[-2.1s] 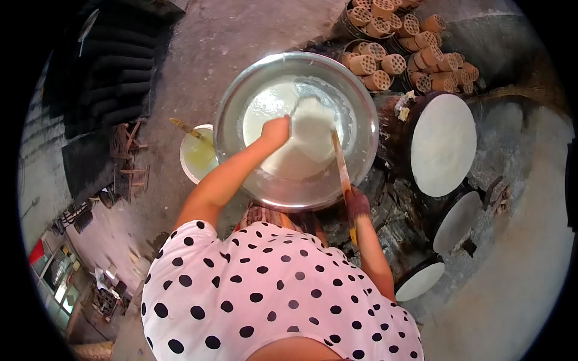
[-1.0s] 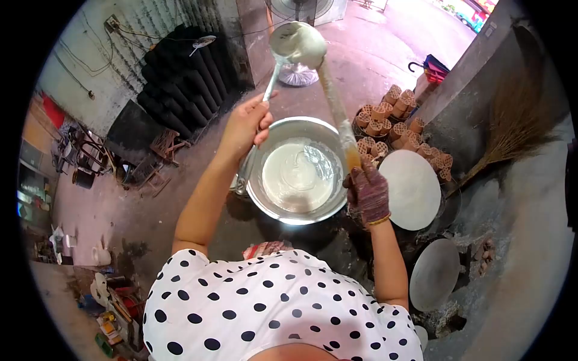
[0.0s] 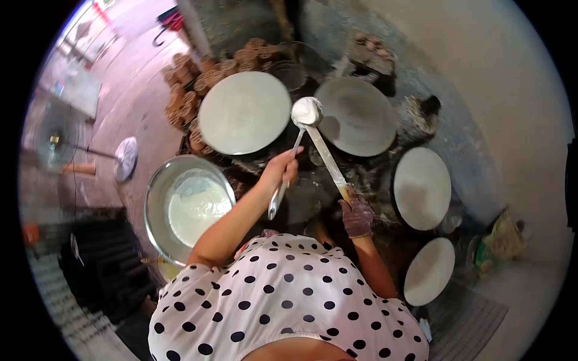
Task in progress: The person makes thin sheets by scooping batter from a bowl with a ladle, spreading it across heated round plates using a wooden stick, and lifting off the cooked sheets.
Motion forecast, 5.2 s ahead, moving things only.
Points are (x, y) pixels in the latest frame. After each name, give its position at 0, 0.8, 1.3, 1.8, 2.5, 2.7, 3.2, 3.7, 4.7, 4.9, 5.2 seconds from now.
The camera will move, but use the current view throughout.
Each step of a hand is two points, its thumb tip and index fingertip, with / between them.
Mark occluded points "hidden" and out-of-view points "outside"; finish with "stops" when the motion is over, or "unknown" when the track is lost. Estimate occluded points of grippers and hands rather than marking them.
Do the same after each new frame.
metal ladle: (301, 133) (382, 109) (354, 64) (300, 115) (300, 119) (301, 122) (303, 130) (303, 132) (301, 139) (302, 146) (298, 160)
flat wooden stick: (333, 170) (394, 148) (386, 140) (380, 131) (369, 114) (373, 115) (365, 112) (376, 109) (367, 118) stops
left hand: (292, 154)/(301, 148) (376, 117)/(375, 115) (342, 88)/(344, 79) (292, 135)/(296, 132) (294, 140)/(299, 137) (297, 144)/(302, 140) (299, 150)/(303, 146) (300, 152)/(304, 147) (300, 160)/(304, 155) (302, 167)/(305, 162) (299, 180)/(301, 176)
right hand: (345, 204)/(351, 191) (393, 172)/(400, 163) (376, 154)/(378, 154) (372, 145)/(375, 145) (369, 130)/(372, 128) (379, 132)/(380, 128) (372, 128)/(372, 122) (377, 124)/(378, 118) (382, 130)/(379, 122) stops

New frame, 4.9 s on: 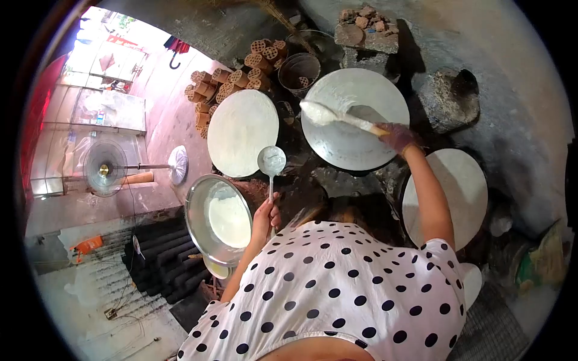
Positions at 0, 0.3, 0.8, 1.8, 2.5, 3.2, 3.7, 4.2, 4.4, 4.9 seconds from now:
metal ladle: (272, 180) (271, 192) (259, 199) (234, 211) (256, 200) (269, 190) (268, 191) (268, 192) (267, 192) (293, 163)
flat wooden stick: (361, 124) (363, 119) (368, 151) (330, 177) (380, 177) (385, 157) (388, 153) (374, 136) (364, 145) (373, 166)
left hand: (270, 202)/(277, 194) (270, 214)/(277, 207) (259, 220)/(265, 213) (230, 230)/(239, 224) (251, 220)/(261, 213) (263, 213)/(273, 206) (260, 214)/(270, 206) (261, 215)/(271, 207) (261, 214)/(270, 206) (289, 178)/(296, 176)
right hand: (384, 135)/(382, 122) (386, 131)/(384, 119) (396, 167)/(393, 153) (327, 192)/(324, 197) (378, 196)/(375, 203) (379, 184)/(388, 176) (375, 172)/(382, 165) (379, 164)/(384, 159) (373, 168)/(375, 158) (382, 197)/(387, 186)

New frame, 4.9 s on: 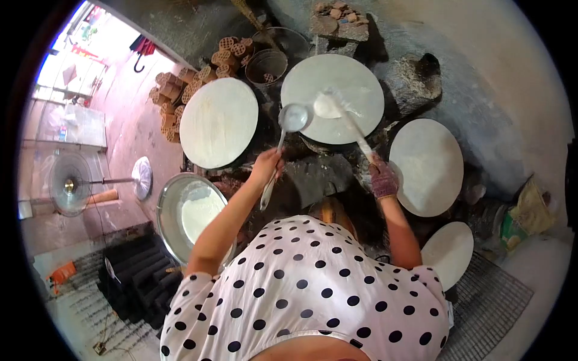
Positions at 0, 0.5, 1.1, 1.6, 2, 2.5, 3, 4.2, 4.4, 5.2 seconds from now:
metal ladle: (283, 137) (287, 124) (242, 189) (207, 226) (178, 212) (176, 206) (174, 215) (163, 222) (171, 223) (181, 234)
flat wooden stick: (359, 136) (359, 129) (352, 140) (304, 114) (248, 76) (211, 69) (213, 71) (233, 140) (210, 176) (203, 74)
left hand: (280, 152)/(286, 151) (286, 139)/(294, 134) (237, 203)/(246, 198) (205, 240)/(210, 233) (180, 231)/(185, 221) (180, 224)/(185, 216) (178, 232)/(182, 223) (172, 240)/(175, 230) (176, 239)/(180, 231) (185, 249)/(189, 241)
right hand: (371, 164)/(374, 154) (350, 159)/(356, 144) (347, 167)/(355, 160) (314, 141)/(322, 127) (252, 99)/(260, 99) (223, 78)/(227, 75) (224, 75)/(230, 73) (240, 147)/(239, 140) (223, 168)/(214, 156) (219, 82)/(222, 76)

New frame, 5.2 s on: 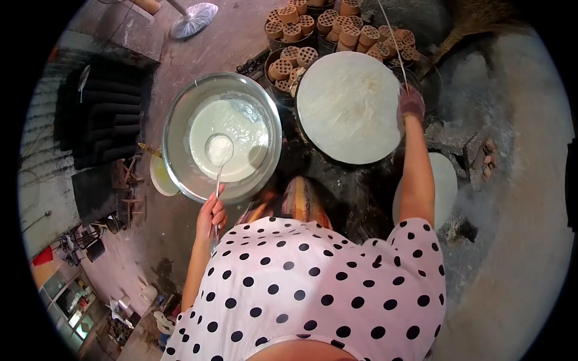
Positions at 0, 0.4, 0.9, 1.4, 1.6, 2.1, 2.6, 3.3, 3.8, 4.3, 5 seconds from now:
metal ladle: (219, 171) (219, 170) (230, 158) (229, 156) (229, 154) (302, 152) (336, 299) (310, 338) (311, 340) (313, 319) (263, 219)
flat wooden stick: (400, 61) (382, 45) (363, 42) (386, 38) (427, 76) (398, 183) (313, 304) (267, 330) (256, 352) (284, 341) (377, 256)
left hand: (213, 196)/(223, 187) (215, 198)/(222, 188) (225, 185)/(232, 176) (225, 183)/(233, 173) (224, 180)/(231, 171) (280, 178)/(291, 172) (316, 295)/(319, 292) (302, 338)/(302, 335) (300, 340)/(301, 337) (297, 318)/(302, 318) (242, 238)/(252, 230)
right hand: (401, 89)/(405, 85) (388, 65)/(392, 61) (370, 57)/(375, 52) (390, 54)/(394, 50) (420, 87)/(424, 92) (375, 207)/(376, 205) (288, 305)/(291, 303) (262, 329)/(263, 327) (252, 343)/(251, 338) (284, 333)/(283, 329) (350, 273)/(357, 270)

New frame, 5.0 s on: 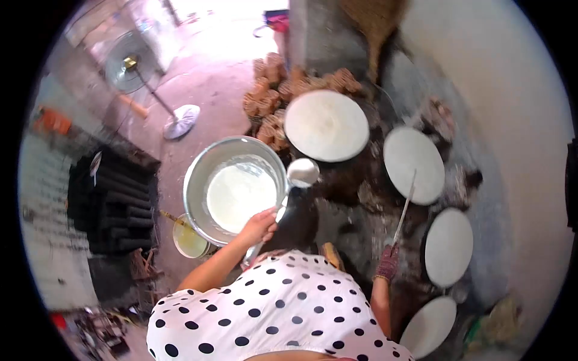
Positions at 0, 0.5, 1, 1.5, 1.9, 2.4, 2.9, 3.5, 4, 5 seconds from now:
metal ladle: (288, 193) (269, 173) (255, 166) (266, 176) (264, 172) (251, 175) (256, 163) (380, 274) outside (310, 311)
flat wooden stick: (402, 221) (384, 114) (349, 91) (344, 90) (340, 90) (339, 69) (385, 137) outside outside outside
thin round white sheet: (326, 125) (326, 125) (326, 125) (326, 125) (326, 126) (327, 107) (341, 135) outside outside outside
left hand: (275, 216)/(282, 211) (266, 186)/(272, 184) (265, 186)/(266, 181) (272, 192)/(274, 189) (268, 188)/(270, 185) (252, 192)/(255, 187) (252, 180)/(257, 176) (359, 282)/(365, 284) outside/(364, 360) (295, 313)/(305, 315)
right hand: (389, 249)/(394, 246) (380, 133)/(383, 138) (358, 106)/(357, 106) (353, 105)/(353, 101) (351, 102)/(355, 101) (351, 85)/(355, 85) (372, 148)/(374, 154) outside outside outside

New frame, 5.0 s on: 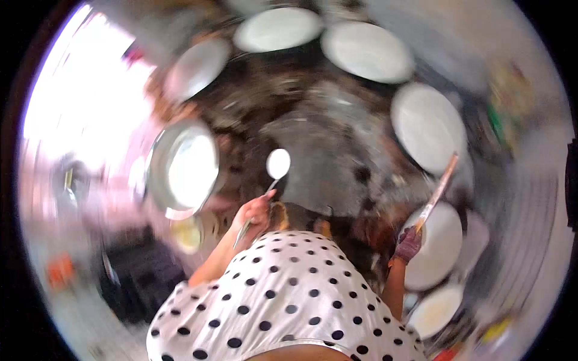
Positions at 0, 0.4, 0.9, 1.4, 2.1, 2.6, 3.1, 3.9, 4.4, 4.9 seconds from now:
metal ladle: (272, 186) (182, 188) (188, 161) (190, 162) (168, 164) (80, 176) (132, 173) (68, 184) (143, 182) (82, 176)
flat wooden stick: (428, 208) (226, 159) (195, 158) (205, 163) (196, 144) (106, 124) (149, 127) (93, 126) (155, 139) (118, 118)
left hand: (260, 198)/(271, 192) (186, 195)/(190, 192) (189, 168)/(192, 168) (190, 172)/(192, 170) (171, 170)/(175, 165) (92, 181)/(95, 178) (137, 183)/(141, 176) (76, 197)/(81, 192) (144, 187)/(148, 183) (91, 188)/(94, 182)
right hand: (414, 231)/(415, 228) (240, 167)/(236, 155) (197, 161)/(199, 158) (205, 164)/(209, 162) (211, 134)/(203, 137) (130, 101)/(120, 108) (161, 110)/(158, 115) (109, 113)/(107, 118) (162, 125)/(164, 129) (139, 103)/(137, 108)

